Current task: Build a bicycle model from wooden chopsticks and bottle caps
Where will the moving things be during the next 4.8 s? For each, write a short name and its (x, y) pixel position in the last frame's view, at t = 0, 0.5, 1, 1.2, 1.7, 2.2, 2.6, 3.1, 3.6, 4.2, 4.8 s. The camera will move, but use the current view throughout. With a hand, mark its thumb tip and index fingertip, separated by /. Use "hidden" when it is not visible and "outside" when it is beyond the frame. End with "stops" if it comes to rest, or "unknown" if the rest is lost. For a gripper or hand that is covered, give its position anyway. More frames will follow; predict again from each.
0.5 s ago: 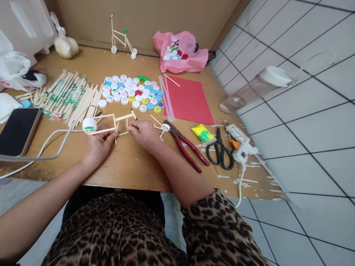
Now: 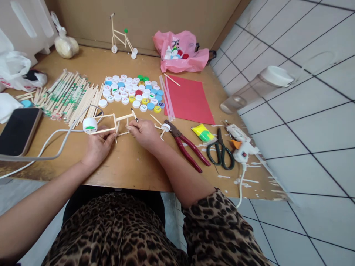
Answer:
chopstick bicycle frame with one bottle-cap wheel: (114, 124) (114, 124) (114, 124) (114, 124) (114, 124) (114, 124) (114, 124) (115, 124) (116, 121) (124, 122) (125, 119)
left hand: (116, 132)/(118, 135) (116, 132)/(118, 135) (117, 132)/(118, 135) (116, 133)/(118, 135) (116, 132)/(118, 135) (116, 133)/(118, 136) (116, 133)/(118, 136) (116, 132)/(118, 134) (119, 131)/(120, 134) (125, 132)/(123, 136) (115, 123)/(120, 121)
right hand: (129, 127)/(133, 134) (129, 127)/(133, 134) (128, 127)/(131, 134) (129, 127)/(132, 134) (129, 127)/(132, 135) (129, 126)/(133, 135) (129, 127)/(132, 135) (127, 126)/(130, 134) (130, 125)/(128, 129) (129, 125)/(137, 130) (132, 122)/(139, 126)

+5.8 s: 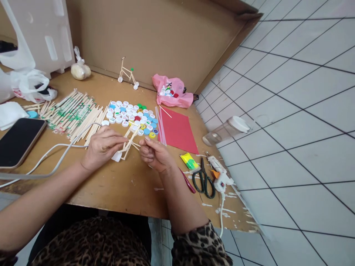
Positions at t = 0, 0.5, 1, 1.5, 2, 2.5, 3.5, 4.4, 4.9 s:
right hand: (140, 135)/(140, 144) (129, 145)/(128, 144) (130, 143)/(131, 143) (130, 140)/(137, 146) (129, 139)/(139, 145) (127, 138)/(137, 143) (126, 137)/(137, 143) (125, 136)/(134, 143) (135, 132)/(137, 135)

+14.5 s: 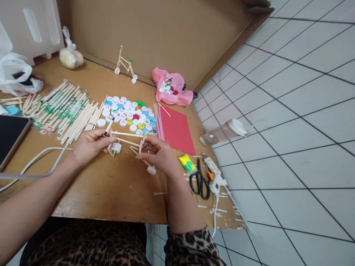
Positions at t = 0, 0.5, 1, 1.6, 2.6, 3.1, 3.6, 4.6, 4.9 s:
left hand: (120, 141)/(113, 142) (119, 140)/(113, 141) (120, 140)/(113, 141) (116, 135)/(109, 135) (117, 128)/(114, 126) (118, 127)/(114, 125) (121, 134)/(119, 135) (116, 143)/(117, 141) (116, 143)/(116, 141)
right hand: (133, 158)/(136, 142) (133, 158)/(136, 142) (134, 159)/(135, 139) (146, 147)/(141, 134) (143, 143)/(139, 139) (135, 146)/(133, 142) (124, 155)/(128, 145) (119, 154)/(123, 149) (119, 154)/(121, 148)

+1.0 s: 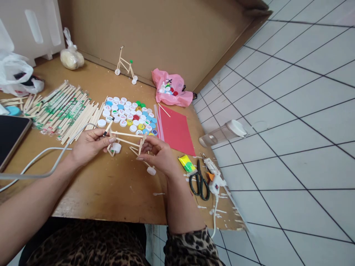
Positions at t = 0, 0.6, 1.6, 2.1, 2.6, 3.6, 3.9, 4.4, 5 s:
left hand: (120, 140)/(113, 142) (116, 135)/(110, 136) (117, 129)/(114, 127) (118, 127)/(115, 126) (121, 135)/(119, 136) (116, 144)/(117, 141) (116, 144)/(116, 141) (113, 139)/(115, 138) (111, 138)/(113, 139)
right hand: (134, 159)/(135, 140) (146, 147)/(141, 135) (143, 144)/(139, 140) (135, 147)/(133, 142) (124, 155)/(128, 146) (119, 154)/(123, 150) (119, 154)/(121, 148) (121, 151)/(118, 144) (139, 145)/(136, 142)

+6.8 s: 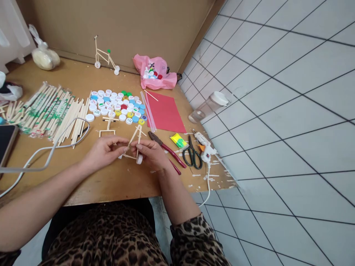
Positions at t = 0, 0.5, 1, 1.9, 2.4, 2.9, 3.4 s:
triangular chopstick axle assembly with two bottle-cap wheels: (134, 145) (129, 152) (130, 153) (128, 156) (125, 157) (124, 161) (121, 156)
left hand: (129, 147)/(130, 145) (127, 153)/(126, 155) (128, 156)/(125, 158) (129, 153)/(126, 154) (129, 147)/(124, 146) (127, 148)/(126, 147) (125, 141)/(124, 143)
right hand: (136, 145)/(132, 144) (128, 148)/(129, 151) (128, 147)/(129, 145) (129, 139)/(122, 140) (126, 137)/(118, 141) (126, 141)/(121, 143) (124, 137)/(117, 139)

